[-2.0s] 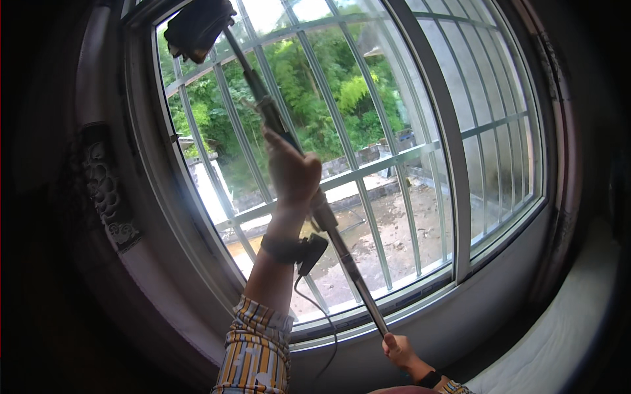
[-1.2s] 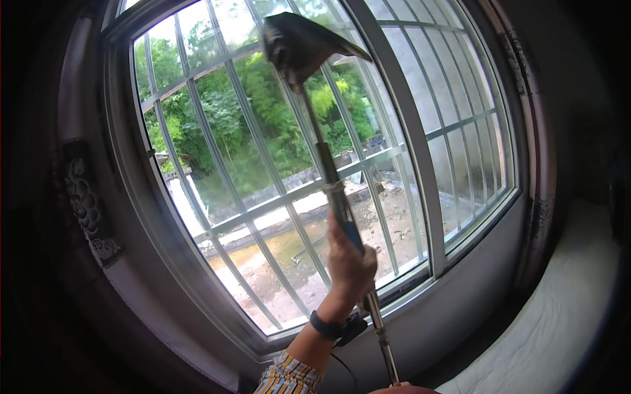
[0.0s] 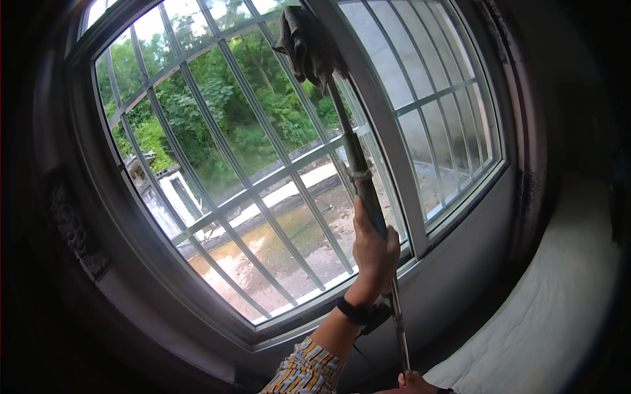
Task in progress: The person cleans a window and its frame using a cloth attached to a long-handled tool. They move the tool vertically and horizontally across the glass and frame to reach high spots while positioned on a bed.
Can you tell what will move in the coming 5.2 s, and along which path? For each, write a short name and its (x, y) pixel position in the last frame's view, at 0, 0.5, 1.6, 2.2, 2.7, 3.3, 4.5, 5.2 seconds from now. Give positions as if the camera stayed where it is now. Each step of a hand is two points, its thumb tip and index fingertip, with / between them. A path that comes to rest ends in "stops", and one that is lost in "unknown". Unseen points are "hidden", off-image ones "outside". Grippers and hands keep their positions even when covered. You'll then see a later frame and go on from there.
long-handled mop with a dark cloth on its head: (374, 212) (370, 182) (290, 106) (336, 114) (251, 130) (216, 154) (390, 262) (402, 282)
left hand: (387, 231)/(354, 200) (384, 193)/(347, 161) (304, 111)/(266, 92) (351, 133)/(309, 106) (264, 133)/(231, 115) (238, 150)/(215, 145) (400, 279)/(373, 250) (422, 293)/(411, 276)
right hand: (407, 367)/(404, 383) (410, 355)/(403, 371) (389, 307)/(385, 328) (401, 321)/(390, 342) (376, 311)/(378, 330) (393, 287)/(400, 304) (396, 388)/outside (414, 392)/outside

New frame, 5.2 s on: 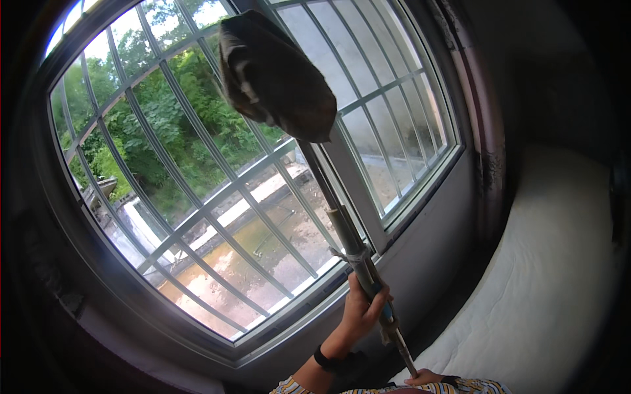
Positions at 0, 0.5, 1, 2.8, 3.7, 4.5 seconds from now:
long-handled mop with a dark cloth on its head: (369, 279) (369, 238) (316, 144) (161, 201) (139, 202) (146, 229)
left hand: (385, 289)/(371, 273) (379, 250)/(365, 239) (307, 110)/(293, 106) (153, 179)/(145, 182) (144, 190)/(131, 187) (145, 217)/(122, 208)
right hand: (405, 382)/(409, 384) (404, 361)/(409, 365) (376, 311)/(385, 316) (325, 316)/(340, 316) (296, 364)/(317, 371) (323, 353)/(347, 355)

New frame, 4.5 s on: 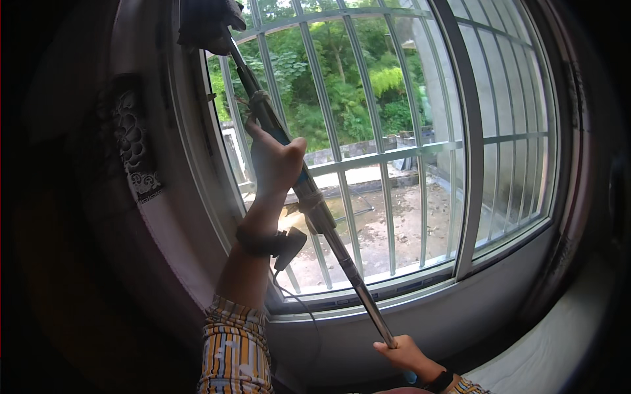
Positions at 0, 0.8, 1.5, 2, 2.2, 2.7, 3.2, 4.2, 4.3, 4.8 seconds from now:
long-handled mop with a dark cloth on its head: (286, 153) (443, 203) (353, 245) (356, 124) (404, 101) (439, 143) (402, 102) (322, 111) (371, 101) (448, 105)
left hand: (294, 141)/(266, 122) (454, 216)/(438, 170) (379, 247)/(348, 214) (373, 121)/(330, 93) (418, 103)/(380, 67) (453, 158)/(429, 107) (415, 109)/(378, 64) (324, 98)/(286, 82) (380, 98)/(334, 74) (455, 108)/(429, 68)
right hand: (375, 344)/(390, 356) (394, 370)/(401, 376) (395, 372)/(393, 370) (423, 305)/(427, 312) (420, 303)/(426, 312) (398, 344)/(405, 352) (386, 328)/(397, 338) (419, 304)/(428, 313) (429, 305)/(435, 316) (424, 315)/(433, 327)

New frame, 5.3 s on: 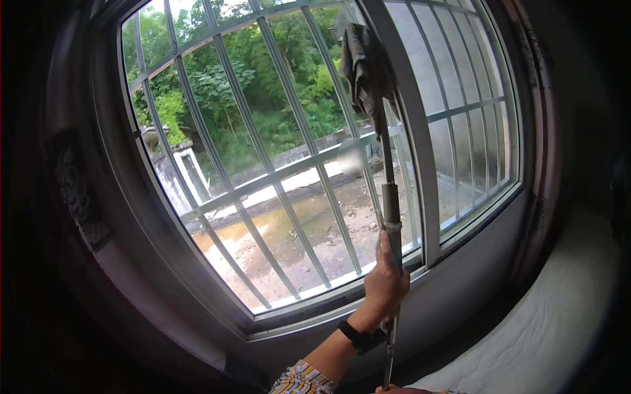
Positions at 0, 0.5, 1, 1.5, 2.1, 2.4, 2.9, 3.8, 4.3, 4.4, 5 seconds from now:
long-handled mop with a dark cloth on its head: (394, 254) (327, 249) (238, 192) (335, 197) (377, 272) (315, 278) (231, 160) (396, 202) (309, 141) (268, 132) (208, 161)
left hand: (401, 270)/(380, 234) (330, 261)/(291, 231) (242, 200)/(211, 178) (340, 209)/(306, 173) (385, 290)/(354, 264) (337, 305)/(307, 293) (266, 188)/(243, 177) (408, 257)/(382, 222) (330, 193)/(298, 162) (296, 180)/(267, 156) (239, 194)/(220, 181)
right hand: (368, 392)/outside (379, 383)/(391, 383) (348, 353)/(362, 358) (360, 362)/(371, 368) outside (378, 387)/(387, 388) (346, 321)/(361, 331) (379, 373)/(390, 381) (353, 343)/(367, 348) (348, 334)/(363, 339) (336, 341)/(354, 351)

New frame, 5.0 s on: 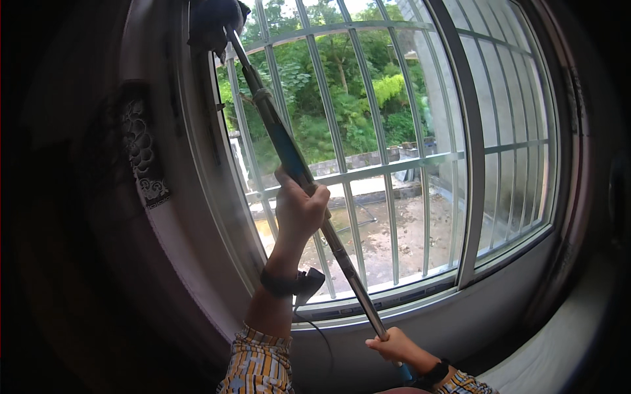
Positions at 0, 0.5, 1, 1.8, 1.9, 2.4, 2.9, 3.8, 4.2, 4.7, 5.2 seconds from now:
long-handled mop with a dark cloth on its head: (286, 150) (268, 146) (321, 148) (218, 164) (232, 176) (315, 309) (289, 311) (281, 347) (261, 317) (277, 316) (317, 359)
left hand: (316, 186)/(298, 170) (301, 177)/(287, 165) (346, 198)/(315, 170) (236, 203)/(215, 179) (251, 219)/(230, 194) (323, 347)/(324, 335) (314, 346)/(314, 341) (294, 387)/(287, 374) (284, 350)/(270, 332) (284, 351)/(290, 347) outside
right hand: (366, 341)/(380, 353) (361, 347)/(363, 364) (362, 353)/(356, 372) (291, 352)/(291, 378) (302, 359)/(300, 382) outside (308, 318)/(327, 286) (263, 319)/(277, 309) (239, 268)/(251, 258) (263, 236)/(276, 217) (287, 359)/(286, 353)

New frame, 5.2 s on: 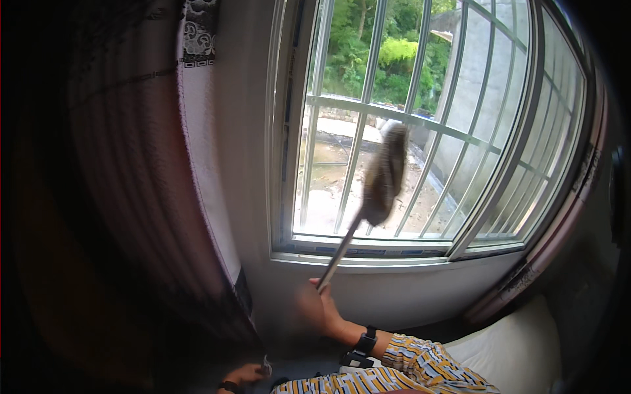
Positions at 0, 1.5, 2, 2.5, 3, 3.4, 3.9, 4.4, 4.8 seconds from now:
long-handled mop with a dark cloth on its head: (314, 300) (293, 238) (294, 245) (332, 189) (319, 262) (315, 164) (284, 270) (403, 133) (455, 131)
left hand: (270, 376)/(271, 373) (269, 309)/(279, 319) (265, 343)/(268, 336) (276, 328)/(274, 319) (267, 374)/(267, 373) (280, 338)/(278, 343) (261, 350)/(256, 353) (286, 313)/(277, 313) (312, 307)/(311, 298)
right hand: (298, 301)/(298, 294) (296, 145)/(301, 152) (310, 154)/(312, 163) (374, 70)/(370, 84) (343, 172)/(342, 176) (338, 40)/(342, 58) (295, 197)/(302, 190) (430, 88)/(414, 96) (476, 99)/(461, 107)

